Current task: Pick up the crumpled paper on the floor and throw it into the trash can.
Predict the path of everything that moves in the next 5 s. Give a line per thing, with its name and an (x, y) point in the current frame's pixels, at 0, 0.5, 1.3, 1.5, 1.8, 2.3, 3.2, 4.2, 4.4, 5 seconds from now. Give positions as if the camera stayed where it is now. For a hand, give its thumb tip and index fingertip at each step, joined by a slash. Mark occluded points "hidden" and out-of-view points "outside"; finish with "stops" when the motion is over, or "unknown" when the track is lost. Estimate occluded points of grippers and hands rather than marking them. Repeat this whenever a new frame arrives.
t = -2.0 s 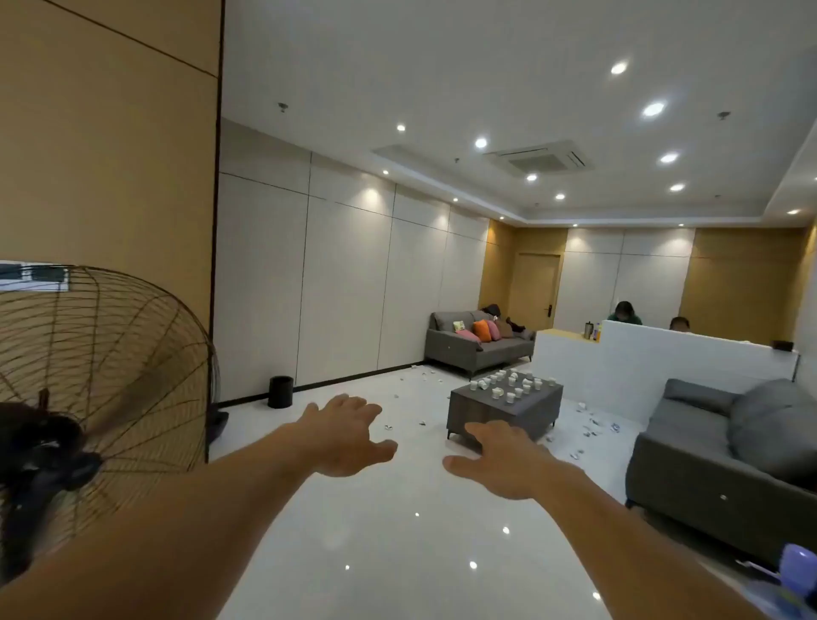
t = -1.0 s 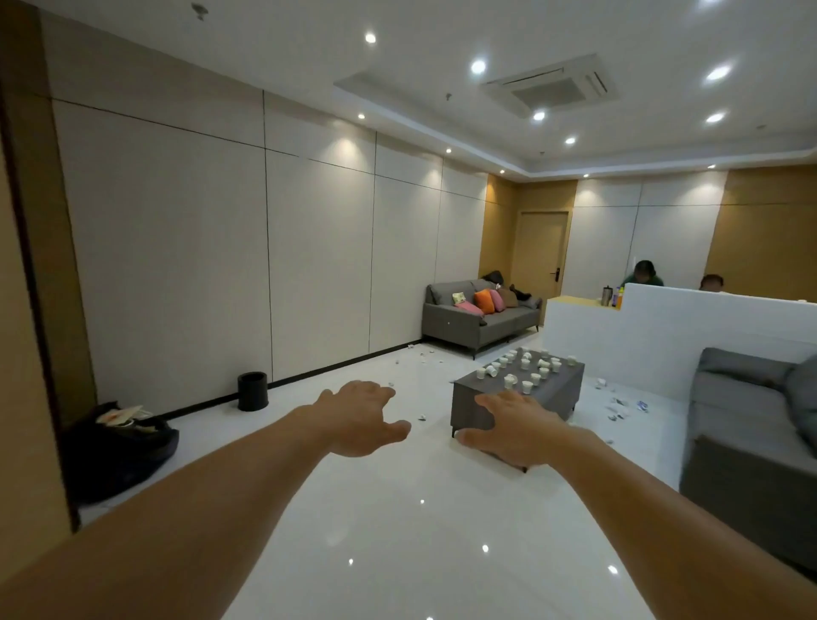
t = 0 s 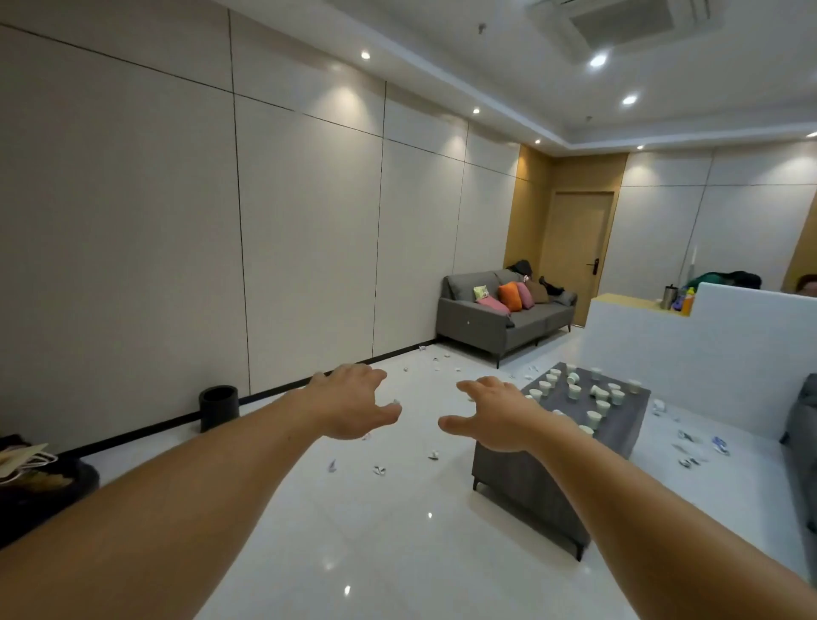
crushed blue-and-white paper cup: (379, 470) (379, 470) (379, 470) (379, 470) (379, 470) (379, 470) (375, 470) (314, 450) (313, 425) (276, 339)
small crumpled purple paper: (332, 467) (332, 467) (332, 467) (332, 467) (332, 467) (332, 467) (332, 467) (333, 465) (328, 430) (289, 340)
left hand: (399, 403)/(383, 365) (398, 328)/(385, 313) (370, 302)/(363, 295) (373, 299)/(366, 294) (370, 304)/(363, 300) (354, 347)/(350, 347) (357, 457)/(352, 461) (316, 449)/(314, 451) (315, 424)/(312, 426) (278, 339)/(275, 342)
right hand: (436, 417)/(457, 379) (414, 340)/(423, 323) (378, 308)/(385, 301) (378, 304)/(385, 298) (375, 309)/(380, 305) (367, 357)/(371, 356) (375, 471)/(377, 468) (333, 464)/(332, 466) (327, 431)/(327, 431) (289, 340)/(289, 340)

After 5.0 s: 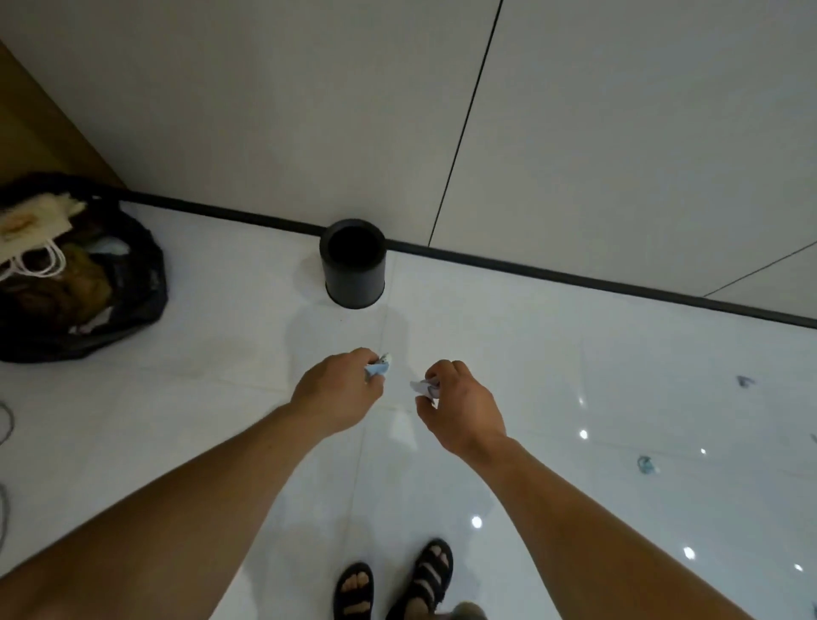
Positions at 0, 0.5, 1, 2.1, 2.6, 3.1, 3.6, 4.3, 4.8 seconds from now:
crushed blue-and-white paper cup: (377, 367) (373, 223) (335, 163) hidden hidden hidden hidden hidden hidden
small crumpled purple paper: (425, 387) (448, 234) (380, 183) hidden hidden hidden hidden hidden hidden
crushed blue-and-white paper cup: (646, 464) (646, 464) (646, 464) (646, 464) (646, 464) (646, 464) (646, 464) (646, 464) (514, 499)
left hand: (383, 371)/(377, 358) (379, 225)/(372, 227) (340, 163)/(337, 170) (383, 179)/(380, 179) (441, 162)/(456, 159) (538, 317)/(563, 312) (635, 471)/(647, 459) (629, 500)/(630, 494) (556, 503)/(559, 498)
right hand: (420, 392)/(428, 377) (442, 237)/(449, 232) (370, 185)/(379, 181) (389, 204)/(409, 202) (441, 187)/(476, 194) (516, 371)/(563, 399) (606, 523)/(649, 559) (592, 529)/(603, 543) (527, 513)/(524, 513)

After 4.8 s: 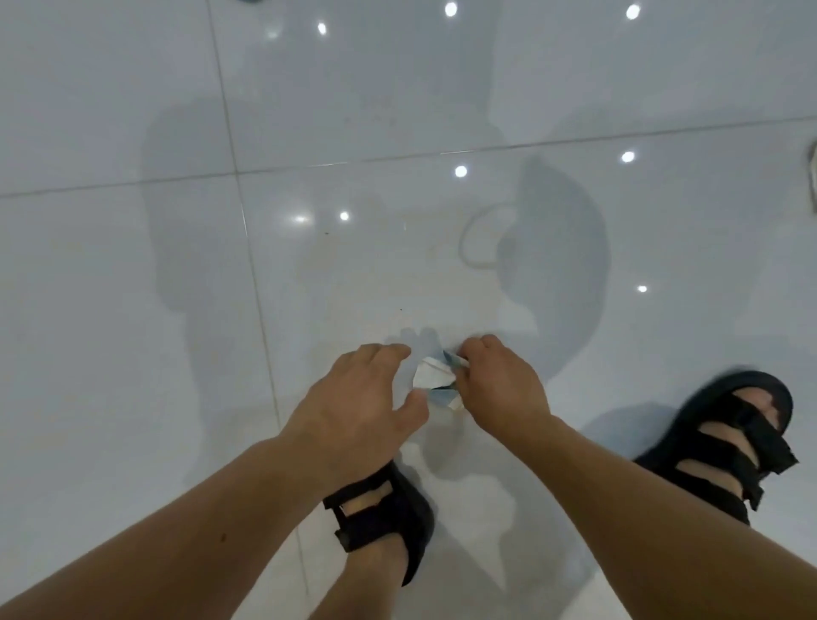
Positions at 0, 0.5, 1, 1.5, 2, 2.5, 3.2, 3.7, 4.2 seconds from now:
crushed blue-and-white paper cup: (438, 380) (734, 299) (764, 183) (788, 94) hidden hidden hidden hidden outside
crushed green-and-white paper cup: (813, 176) (813, 176) outside (760, 193) hidden hidden hidden hidden outside
left hand: (426, 379)/(410, 330) (762, 315)/(747, 266) (769, 188)/(763, 135) (802, 102)/(760, 23) unknown
right hand: (463, 362)/(463, 357) (767, 304)/(759, 289) outside (795, 200)/(803, 129) unknown

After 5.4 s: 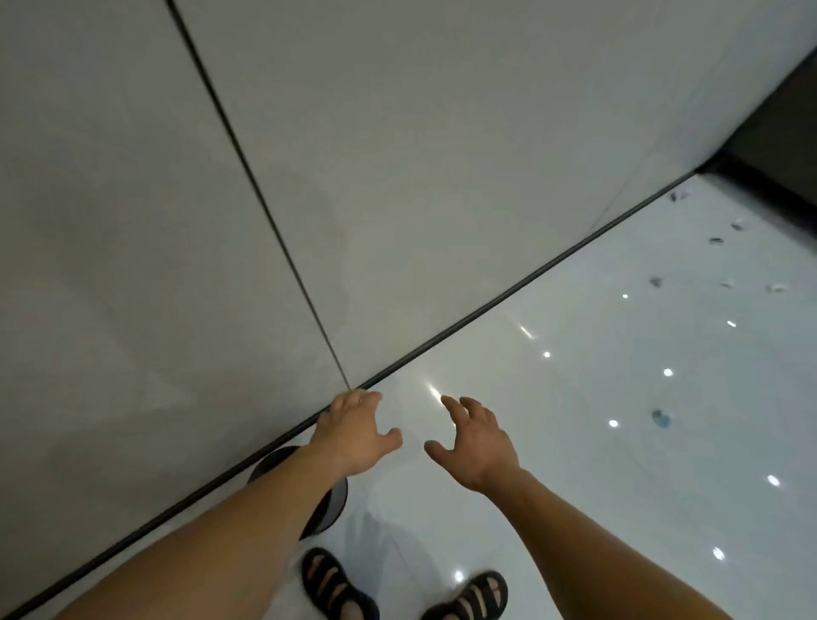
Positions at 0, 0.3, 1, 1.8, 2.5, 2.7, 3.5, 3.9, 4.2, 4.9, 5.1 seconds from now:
crumpled blue-and-white paper ball: (660, 418) (660, 418) (660, 418) (660, 418) (661, 416) (685, 373) (703, 237) (664, 261) (644, 274) (721, 182) (750, 167)
small crumpled purple paper: (656, 281) (656, 281) (656, 281) (656, 281) (656, 281) (656, 281) (656, 281) (656, 281) (657, 287) (745, 181) (769, 162)
left hand: (400, 427)/(375, 386) (632, 422)/(593, 368) outside outside/(811, 299) (675, 374)/(662, 366) (710, 356)/(693, 350) (717, 232)/(708, 233) (674, 257)/(668, 257) (653, 269)/(645, 269) (740, 173)/(726, 177) (772, 156)/(757, 162)
right hand: (426, 439)/(445, 391) (654, 461)/(680, 416) outside outside (664, 412)/(666, 412) (687, 366)/(689, 365) (718, 255)/(719, 245) (675, 272)/(673, 260) (663, 285)/(656, 282) (750, 179)/(733, 173) (781, 160)/(757, 155)

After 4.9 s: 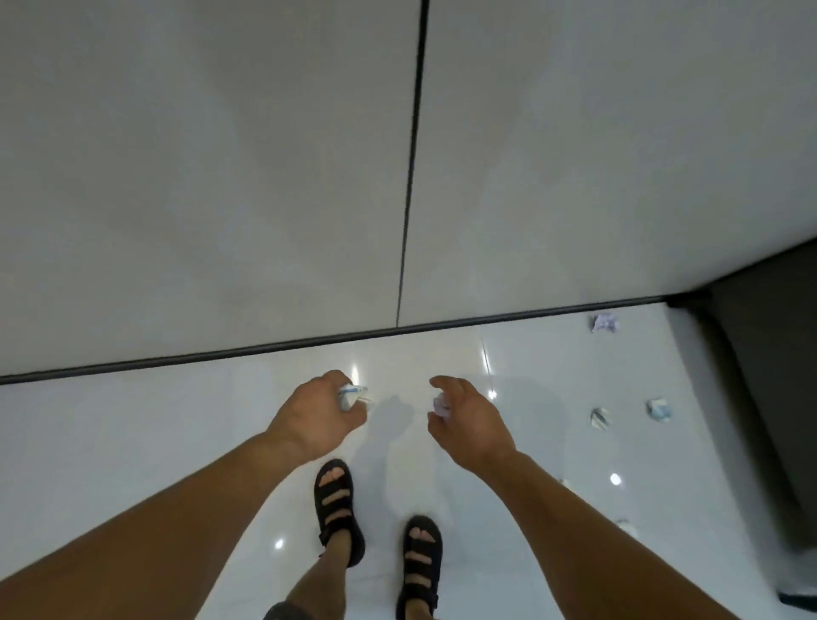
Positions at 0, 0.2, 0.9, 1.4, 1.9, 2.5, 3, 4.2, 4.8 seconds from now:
crumpled blue-and-white paper ball: (351, 395) (254, 436) outside hidden hidden outside outside hidden hidden
small crumpled purple paper: (442, 404) (371, 429) outside outside outside outside outside hidden hidden
left hand: (366, 402)/(352, 393) (273, 441)/(253, 434) outside unknown
right hand: (431, 412)/(431, 379) (357, 444)/(355, 398) outside outside outside outside outside outside unknown

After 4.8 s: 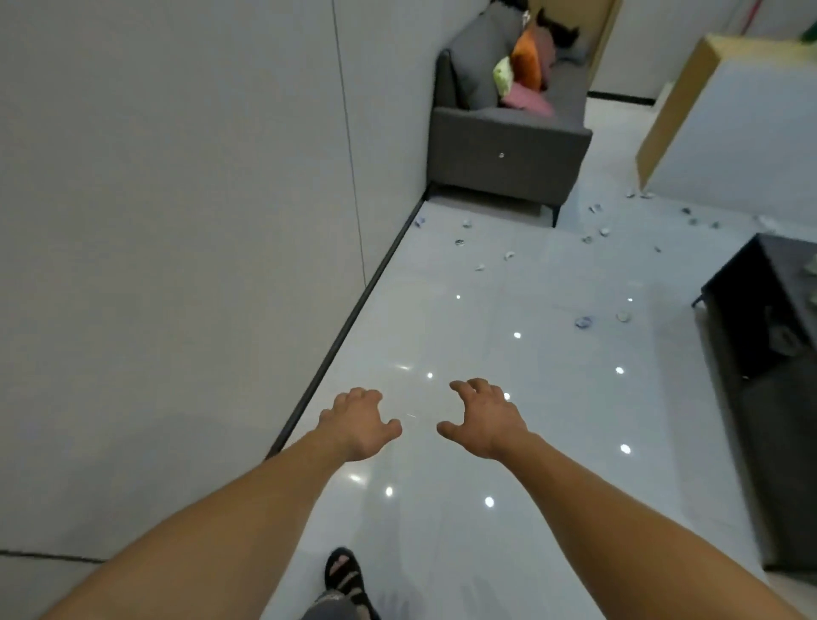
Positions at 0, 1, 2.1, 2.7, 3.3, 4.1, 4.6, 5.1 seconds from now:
large crumpled purple paper: (583, 322) (583, 322) (583, 322) (583, 322) (589, 303) (579, 292) (614, 216) (610, 149)
green patterned paper cup: (623, 316) (623, 316) (623, 316) (623, 316) (623, 316) (617, 312) (640, 221) (634, 151)
left hand: (399, 420)/(376, 389) (602, 242)/(588, 232) (656, 188)/(643, 188) (615, 266)/(606, 267) (596, 293)/(591, 293) (585, 287)/(585, 285) (621, 210)/(617, 208) (622, 147)/(608, 145)
right hand: (438, 422)/(453, 380) (633, 264)/(649, 255) (670, 212)/(677, 212) (615, 289)/(619, 287) (594, 296)/(596, 296) (611, 309)/(618, 308) (635, 218)/(639, 216) (633, 151)/(628, 147)

